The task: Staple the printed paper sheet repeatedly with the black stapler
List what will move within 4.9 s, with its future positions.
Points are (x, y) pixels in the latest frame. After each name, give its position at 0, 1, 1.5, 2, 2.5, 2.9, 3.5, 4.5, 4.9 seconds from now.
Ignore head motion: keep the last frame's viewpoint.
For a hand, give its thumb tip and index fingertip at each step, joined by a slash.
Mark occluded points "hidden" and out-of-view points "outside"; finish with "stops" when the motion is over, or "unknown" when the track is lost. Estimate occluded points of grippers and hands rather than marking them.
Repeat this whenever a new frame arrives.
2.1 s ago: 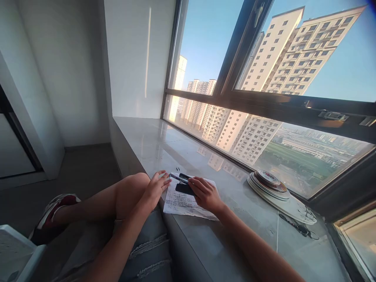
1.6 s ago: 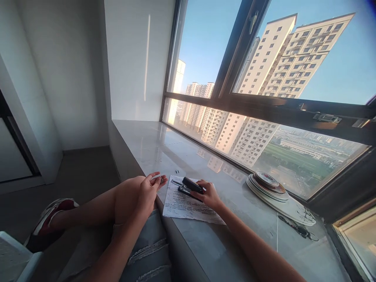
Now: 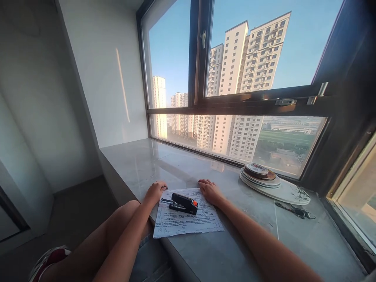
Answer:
black stapler: (184, 204) (182, 202) (182, 202) (182, 202) (181, 201) (183, 201) (193, 202) (211, 198) (206, 196)
left hand: (166, 187)/(169, 188) (168, 200)/(171, 199) (167, 200)/(171, 198) (165, 204)/(166, 195) (169, 209)/(171, 193) (167, 208)/(170, 199) (164, 208)/(172, 203) stops
right hand: (201, 187)/(197, 185) (184, 209)/(179, 196) (184, 208)/(179, 196) (184, 208)/(179, 195) (183, 208)/(178, 194) (183, 208)/(178, 195) (194, 207)/(190, 199) (203, 193)/(202, 195) (195, 188)/(204, 198)

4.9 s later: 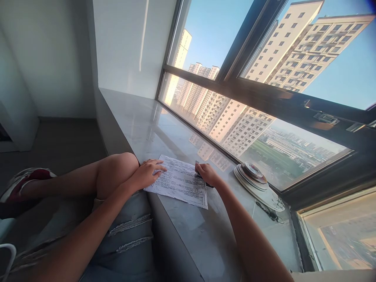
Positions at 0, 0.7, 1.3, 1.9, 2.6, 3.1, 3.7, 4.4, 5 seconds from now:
black stapler: (201, 174) (201, 174) (206, 177) (217, 170) (178, 171) (185, 175) (181, 174) (184, 177) (183, 177)
left hand: (161, 171)/(167, 170) (161, 172)/(167, 170) (161, 172)/(167, 171) (160, 171)/(167, 170) (163, 173)/(165, 163) (167, 178)/(169, 163) (167, 172)/(167, 160) (166, 175)/(169, 166) (166, 177)/(170, 166)
right hand: (195, 164)/(199, 175) (194, 166)/(199, 176) (190, 168)/(192, 171) (215, 171)/(217, 173) (180, 176)/(183, 175) (197, 177)/(188, 174) (182, 178)/(179, 172) (195, 176)/(188, 175) (196, 163)/(192, 163)

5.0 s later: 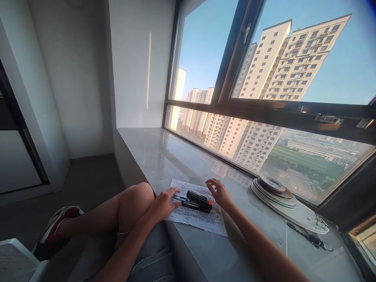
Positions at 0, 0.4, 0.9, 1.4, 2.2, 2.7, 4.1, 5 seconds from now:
black stapler: (197, 202) (197, 202) (197, 202) (191, 192) (190, 193) (205, 198) (207, 200) (210, 201)
left hand: (180, 203)/(182, 191) (180, 203)/(183, 196) (178, 201)/(182, 193) (177, 191)/(175, 181) (174, 186)/(175, 185) (184, 191)/(182, 189) (177, 178)/(178, 174) (177, 178)/(181, 175)
right hand: (208, 184)/(204, 185) (197, 186)/(193, 179) (197, 183)/(190, 183) (195, 199)/(190, 190) (194, 199)/(187, 192) (202, 198)/(205, 194) (225, 189)/(222, 190) (206, 190)/(204, 187)

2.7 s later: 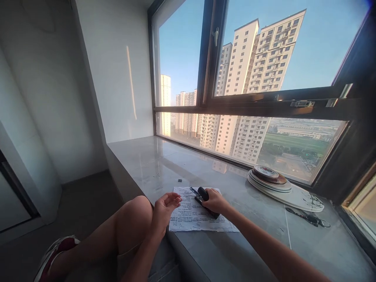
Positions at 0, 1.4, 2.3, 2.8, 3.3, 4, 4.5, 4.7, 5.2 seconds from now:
small strip of staples: (180, 180) hidden hidden (170, 180) (175, 190) (183, 196) (189, 197) (189, 197) hidden
left hand: (180, 198)/(179, 196) (174, 185)/(174, 180) (173, 185)/(178, 181) (170, 183)/(173, 181) (176, 192)/(179, 190) (184, 198)/(184, 198) (188, 199)/(189, 197) (188, 198)/(190, 196) (185, 202)/(186, 192)
right hand: (201, 201)/(203, 197) (223, 187)/(220, 188) (203, 192)/(201, 189) (203, 201)/(196, 188) (202, 199)/(197, 187) (203, 205)/(197, 191) stops

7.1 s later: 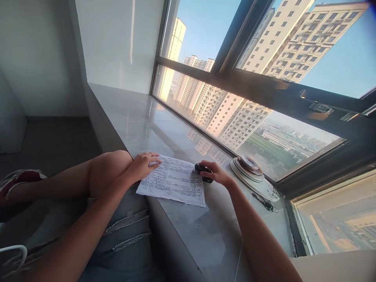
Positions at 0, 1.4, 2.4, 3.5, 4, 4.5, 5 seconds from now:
black stapler: (204, 172) (198, 173) (217, 171) (178, 165) stops
right hand: (200, 172)/(197, 169) (189, 166)/(193, 174) (216, 173)/(218, 172) (204, 159)/(200, 163) (195, 174)/(194, 183) (199, 181)/(196, 176) (195, 185)/(191, 174)

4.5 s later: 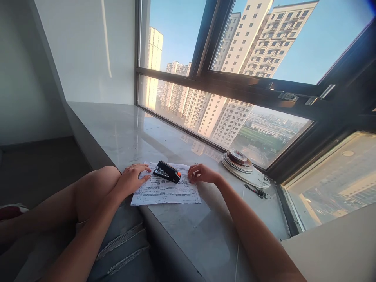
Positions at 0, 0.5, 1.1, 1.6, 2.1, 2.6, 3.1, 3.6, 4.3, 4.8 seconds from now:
right hand: (191, 184)/(188, 179) (188, 188)/(183, 177) (190, 185)/(187, 181) (192, 182)/(189, 184) (193, 179)/(189, 185) (191, 176)/(190, 178) (186, 172)/(189, 168) (186, 176)/(183, 172) stops

